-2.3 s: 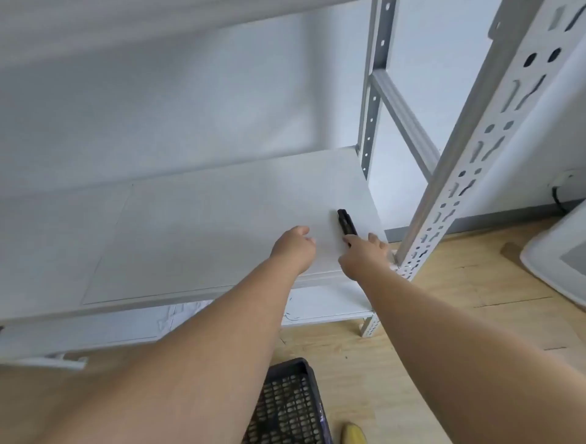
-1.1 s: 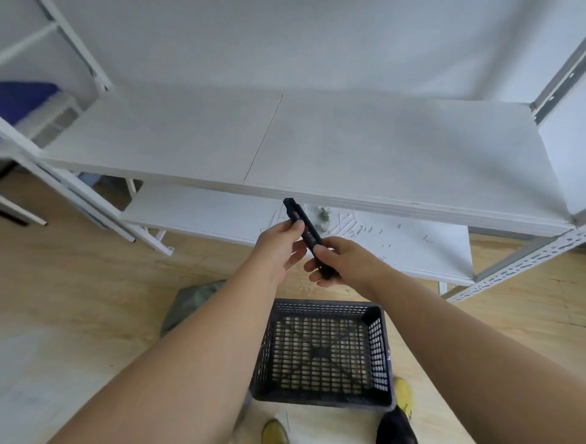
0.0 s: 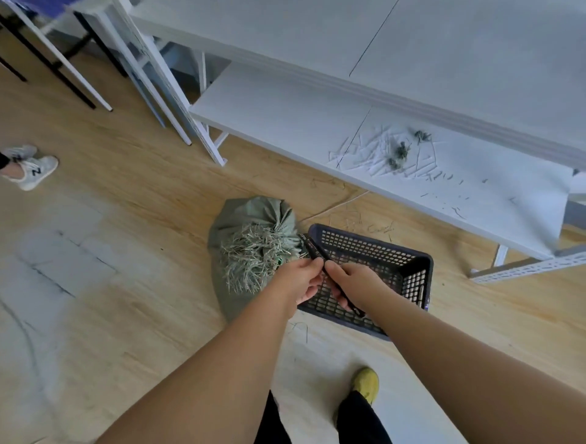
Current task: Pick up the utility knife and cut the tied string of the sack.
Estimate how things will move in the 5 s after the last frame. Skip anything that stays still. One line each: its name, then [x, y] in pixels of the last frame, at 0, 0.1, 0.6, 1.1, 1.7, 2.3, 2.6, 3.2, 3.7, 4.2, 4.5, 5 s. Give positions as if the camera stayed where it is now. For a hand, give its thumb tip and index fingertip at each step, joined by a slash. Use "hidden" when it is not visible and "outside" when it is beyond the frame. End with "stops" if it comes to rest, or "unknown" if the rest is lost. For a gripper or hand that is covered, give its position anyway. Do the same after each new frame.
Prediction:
black utility knife: [333, 276] [329, 280] [310, 257] [307, 254] [279, 237] [260, 245] [271, 246] [274, 246] [286, 260] [297, 261] [297, 261] [292, 258]
green woven sack: [254, 255] [254, 255] [254, 255] [254, 255] [256, 270] [236, 271] [237, 272] [244, 273] [253, 284] [263, 284] stops
left hand: [321, 262]/[328, 265] [319, 266]/[325, 270] [282, 284]/[282, 268] [281, 261]/[271, 236] [244, 226]/[246, 224] [237, 249]/[245, 239] [262, 252]/[249, 232] [254, 253]/[249, 243] [273, 263]/[270, 256] [284, 267]/[286, 257] [282, 267]/[284, 256] [280, 265]/[282, 254]
right hand: [325, 261]/[331, 287] [320, 262]/[326, 290] [298, 265]/[306, 269] [301, 249]/[306, 255] [268, 243]/[273, 231] [247, 241]/[250, 242] [259, 243]/[259, 243] [260, 241]/[263, 240] [273, 264]/[273, 252] [281, 262]/[286, 257] [283, 260]/[285, 255] [282, 263]/[282, 259]

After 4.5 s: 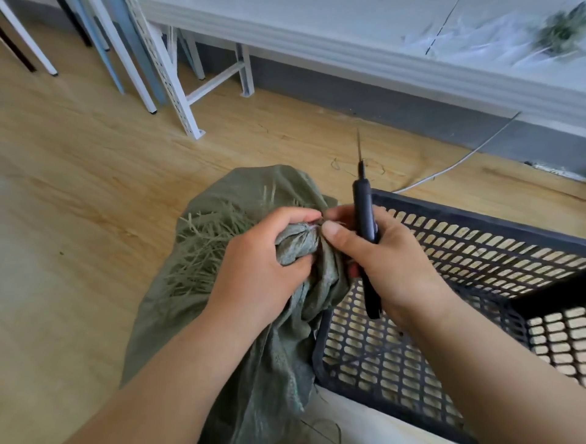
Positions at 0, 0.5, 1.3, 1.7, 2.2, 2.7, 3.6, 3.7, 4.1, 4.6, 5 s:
black utility knife: [366, 233] [347, 226] [353, 234] [324, 270] [324, 282] [323, 278] [324, 284] [323, 284] [321, 282] [324, 284] [338, 284]
green woven sack: [245, 302] [241, 306] [239, 289] [233, 293] [232, 293] [235, 296] stops
left hand: [316, 256]/[326, 215] [306, 255]/[314, 219] [285, 218]/[280, 193] [276, 212]/[269, 181] [280, 212]/[271, 177] [277, 212]/[265, 180] [278, 212]/[262, 181] [277, 211]/[262, 181] [274, 209]/[258, 179] [280, 212]/[263, 181] [285, 216]/[276, 193]
right hand: [321, 231]/[326, 219] [314, 244]/[314, 231] [324, 222]/[323, 220] [306, 256]/[301, 232] [305, 245]/[294, 239] [299, 250]/[292, 235] [301, 243]/[292, 235] [301, 246]/[293, 234] [299, 250]/[295, 228] [301, 240]/[295, 229] [311, 229]/[305, 239]

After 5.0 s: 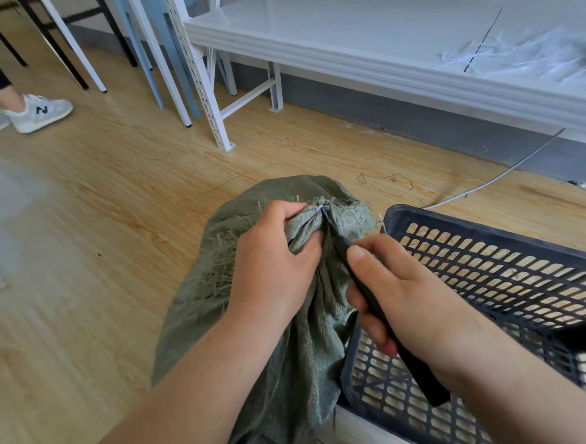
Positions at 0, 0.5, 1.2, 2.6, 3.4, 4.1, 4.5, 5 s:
black utility knife: [376, 302] [381, 294] [395, 287] [407, 230] [437, 235] [421, 243] [406, 214] [415, 223]
green woven sack: [266, 309] [268, 305] [267, 304] [285, 314] [304, 326] [286, 318] [290, 320] [301, 319]
white tie string: [320, 208] [320, 208] [320, 208] hidden hidden hidden hidden [318, 187]
left hand: [321, 230]/[313, 207] [311, 221]/[305, 204] [315, 221]/[311, 201] [336, 236]/[337, 205] [348, 238]/[354, 231] [349, 208]/[344, 208] [339, 203]/[341, 212] [300, 172]/[302, 182]
right hand: [349, 244]/[342, 254] [352, 238]/[336, 249] [356, 232]/[334, 253] [364, 203]/[367, 215] [394, 204]/[401, 217] [381, 213]/[396, 229] [349, 211]/[368, 192] [366, 212]/[384, 218]

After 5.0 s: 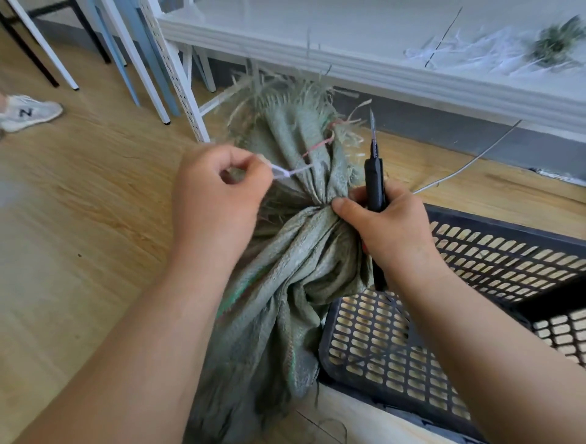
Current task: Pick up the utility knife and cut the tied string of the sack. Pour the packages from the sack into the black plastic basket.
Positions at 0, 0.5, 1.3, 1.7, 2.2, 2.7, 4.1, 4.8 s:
black utility knife: [376, 203] [438, 120] outside outside outside [540, 89] [428, 238] [373, 252]
green woven sack: [273, 288] [302, 243] [302, 243] [302, 243] [302, 243] [302, 243] [294, 272] [287, 279]
white tie string: [286, 171] [373, 112] outside outside [558, 14] hidden hidden hidden
left hand: [269, 158]/[270, 167] [361, 84]/[358, 100] [498, 27]/[490, 16] [548, 29]/[517, 10] [456, 34]/[461, 47] [401, 52]/[401, 42] [403, 331]/[389, 286] [361, 225]/[364, 217]
right hand: [333, 195]/[350, 200] [388, 94]/[385, 98] outside outside [583, 13]/[581, 23] [508, 65]/[502, 67] [421, 211]/[408, 217] [365, 268]/[354, 226]

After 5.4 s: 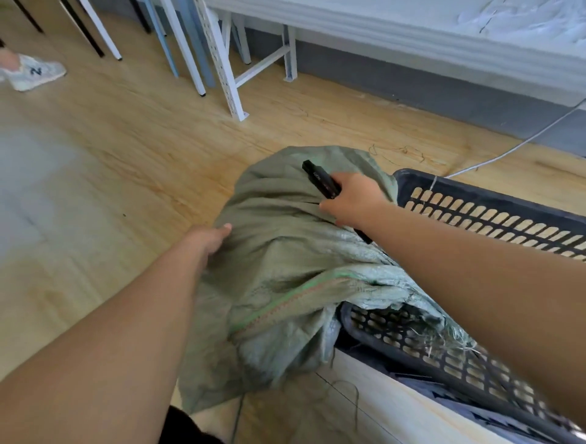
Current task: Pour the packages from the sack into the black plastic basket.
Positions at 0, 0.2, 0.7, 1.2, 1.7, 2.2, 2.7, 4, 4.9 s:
black utility knife: [336, 200] [305, 186] [323, 179] [338, 173] [363, 74] [394, 76] outside hidden hidden
green woven sack: [284, 270] [281, 270] [282, 270] [297, 275] [306, 228] [313, 198] [388, 25] hidden hidden
left hand: [234, 224]/[211, 236] [237, 226]/[213, 228] [227, 207]/[217, 183] [246, 155]/[252, 155] [318, 56]/[327, 43] [279, 35]/[285, 40] outside unknown
right hand: [326, 202]/[324, 191] [307, 192]/[295, 176] [301, 181]/[301, 178] [322, 184]/[318, 180] [326, 70]/[343, 65] [363, 69]/[376, 60] outside unknown

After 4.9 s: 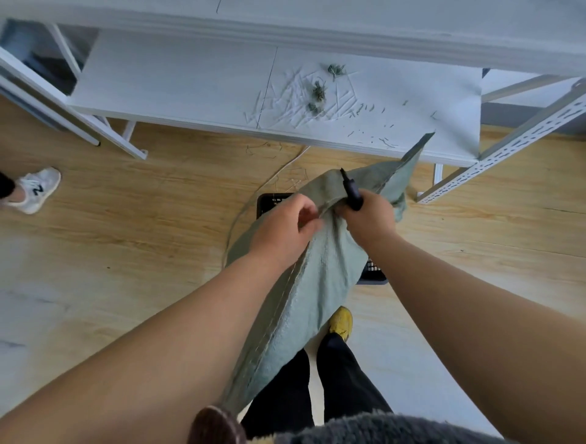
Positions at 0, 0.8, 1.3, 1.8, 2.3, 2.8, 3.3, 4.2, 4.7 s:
black utility knife: [354, 197] [474, 192] [542, 114] [521, 122] [398, 141] [386, 137] [466, 88] [406, 137] [344, 120]
green woven sack: [307, 265] [334, 216] [344, 201] [326, 216] [314, 232] [320, 234] [339, 216] [340, 238] [313, 237]
left hand: [323, 221]/[314, 213] [274, 151]/[278, 148] [281, 70]/[285, 60] [262, 97]/[248, 92] [304, 160]/[310, 84] [336, 132]/[336, 126] [333, 114]/[332, 111] [346, 142]/[352, 92] [335, 169]/[313, 80]
right hand: [339, 206]/[344, 211] [458, 176]/[461, 178] [506, 111]/[513, 119] [496, 106]/[489, 116] [367, 133]/[364, 121] [347, 139]/[351, 113] [438, 86]/[441, 89] [360, 128]/[375, 89] [316, 135]/[328, 133]

